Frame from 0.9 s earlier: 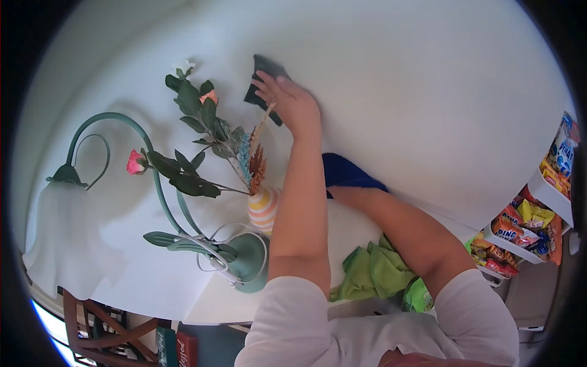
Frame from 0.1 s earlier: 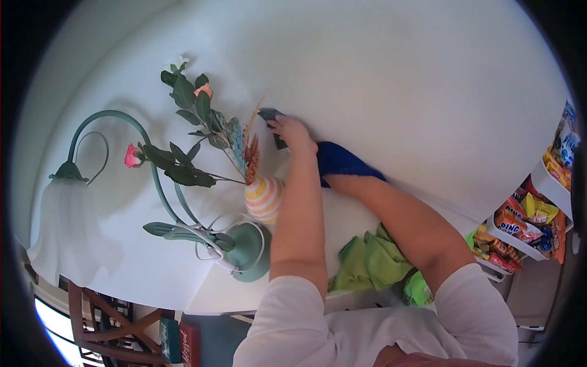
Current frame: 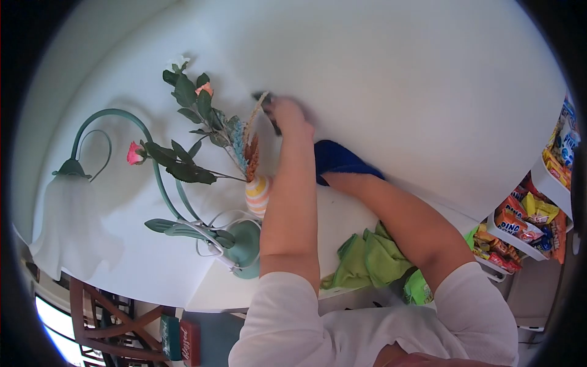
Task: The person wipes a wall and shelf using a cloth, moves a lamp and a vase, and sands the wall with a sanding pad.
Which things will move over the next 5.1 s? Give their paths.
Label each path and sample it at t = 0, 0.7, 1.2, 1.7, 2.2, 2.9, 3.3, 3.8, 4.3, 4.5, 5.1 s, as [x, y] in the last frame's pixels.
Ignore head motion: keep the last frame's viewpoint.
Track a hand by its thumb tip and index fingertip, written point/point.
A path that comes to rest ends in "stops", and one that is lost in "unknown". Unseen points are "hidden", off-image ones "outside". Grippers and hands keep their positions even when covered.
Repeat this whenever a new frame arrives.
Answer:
dark green scouring pad: [270, 110] [267, 60] [311, 75] [313, 97] [299, 90] [287, 127] [277, 129] [282, 129] [272, 66] [259, 70] [335, 105]
dark blue cloth: hidden hidden hidden hidden hidden [352, 165] [346, 166] [342, 165] [347, 164] [342, 163] [324, 168]
left hand: [272, 98]/[270, 102] [279, 59]/[257, 60] [330, 73]/[296, 61] [322, 86]/[293, 81] [311, 80]/[283, 77] [294, 119]/[284, 122] [284, 123]/[280, 127] [278, 110]/[283, 111] [289, 62]/[265, 53] [281, 63]/[257, 54] [359, 103]/[329, 76]

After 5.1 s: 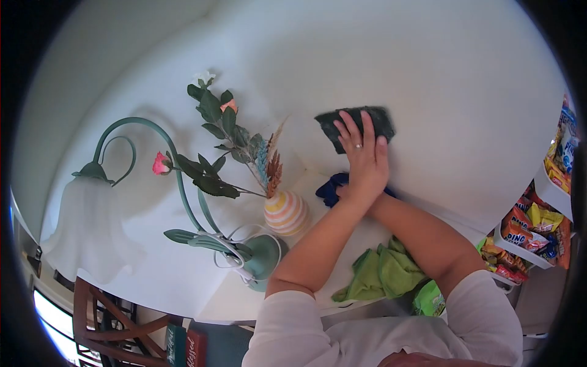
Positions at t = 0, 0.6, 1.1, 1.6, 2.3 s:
dark green scouring pad: [354, 127] [335, 99] [372, 97] [376, 109] [379, 133]
dark blue cloth: [339, 186] [370, 183] [355, 185] [359, 178] [508, 174]
left hand: [375, 125]/[348, 100] [361, 99]/[334, 73] [397, 107]/[379, 72] [393, 130]/[389, 96] [390, 154]/[400, 139]
right hand: [337, 199]/[333, 194] [339, 200]/[337, 197] [343, 196]/[340, 191] [334, 197]/[321, 176] [499, 157]/[505, 137]

